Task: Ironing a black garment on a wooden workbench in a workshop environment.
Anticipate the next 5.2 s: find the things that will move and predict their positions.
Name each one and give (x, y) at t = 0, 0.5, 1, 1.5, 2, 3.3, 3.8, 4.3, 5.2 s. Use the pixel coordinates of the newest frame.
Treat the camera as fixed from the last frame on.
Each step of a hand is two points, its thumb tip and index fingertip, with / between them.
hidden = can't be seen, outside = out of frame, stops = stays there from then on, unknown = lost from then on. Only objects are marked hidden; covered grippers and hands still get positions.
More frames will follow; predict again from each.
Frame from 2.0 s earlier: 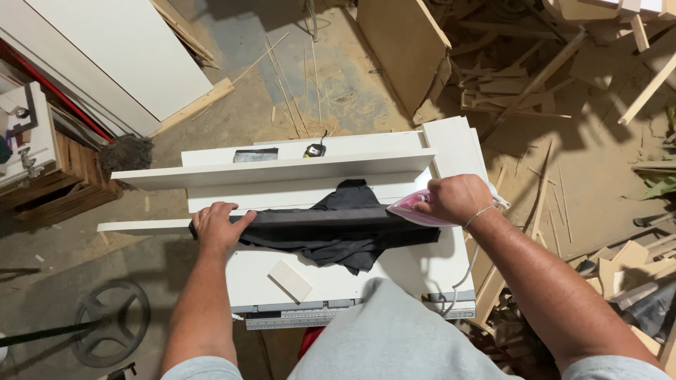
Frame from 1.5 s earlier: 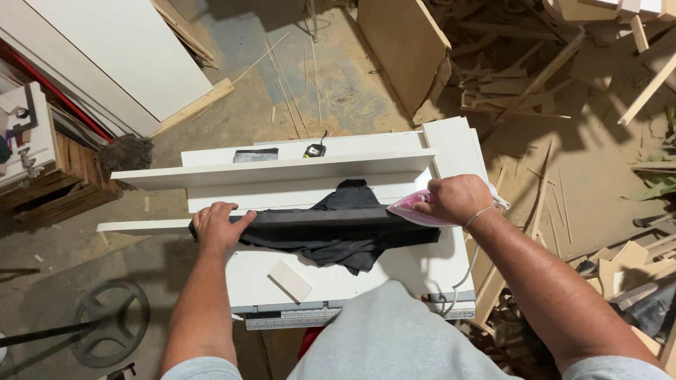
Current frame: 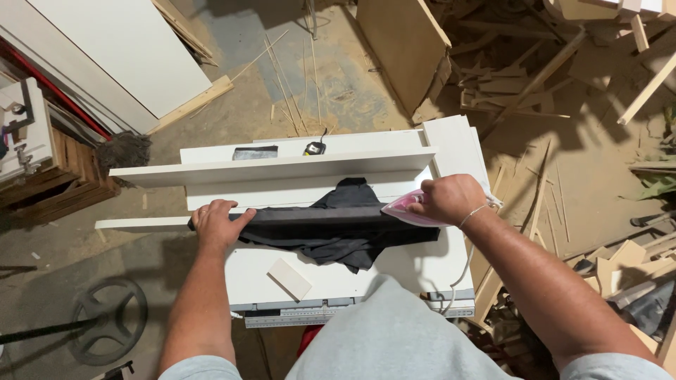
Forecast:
pink and white clothes iron: (418, 209) (406, 210) (391, 212) (374, 213) (338, 214) (289, 217) stops
right hand: (407, 206)/(431, 199) (394, 207)/(416, 197) (379, 210)/(400, 200) (361, 213)/(383, 202) (325, 215)/(349, 204) (276, 216)/(302, 204) (281, 216)/(304, 203) (277, 213)/(305, 204) (275, 216)/(300, 204)

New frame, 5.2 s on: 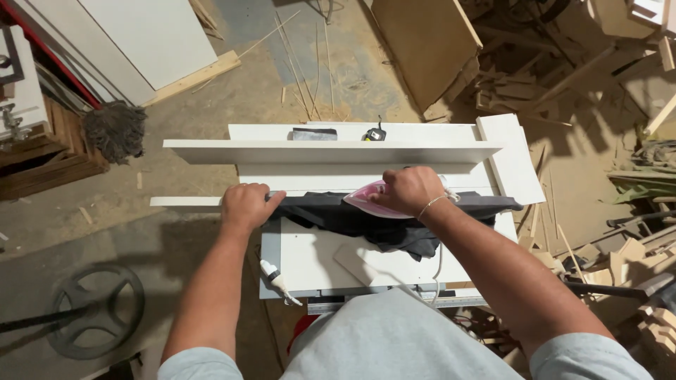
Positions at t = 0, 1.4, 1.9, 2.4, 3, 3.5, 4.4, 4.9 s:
pink and white clothes iron: (379, 199) (370, 200) (341, 199) (326, 200) stops
left hand: (283, 193)/(264, 200) (292, 208)/(287, 198) (286, 209)/(280, 201) (281, 210)/(275, 201) stops
right hand: (371, 198)/(391, 187) (362, 200)/(382, 188) (329, 198)/(353, 186) (312, 199)/(336, 186) stops

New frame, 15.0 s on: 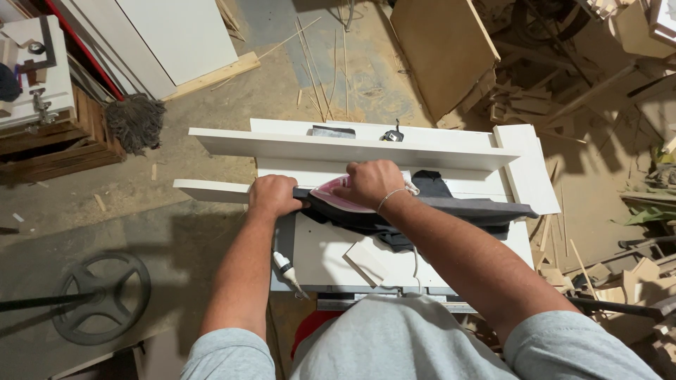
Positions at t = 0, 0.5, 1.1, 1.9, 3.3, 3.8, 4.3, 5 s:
pink and white clothes iron: (345, 193) (345, 193) (345, 194) (417, 201) (373, 197) (434, 202) (504, 203) (431, 197)
right hand: (331, 193)/(355, 180) (331, 193)/(355, 180) (331, 192)/(354, 180) (408, 201)/(426, 192) (362, 189)/(384, 186) (426, 196)/(445, 193) (495, 196)/(514, 196) (423, 190)/(444, 188)

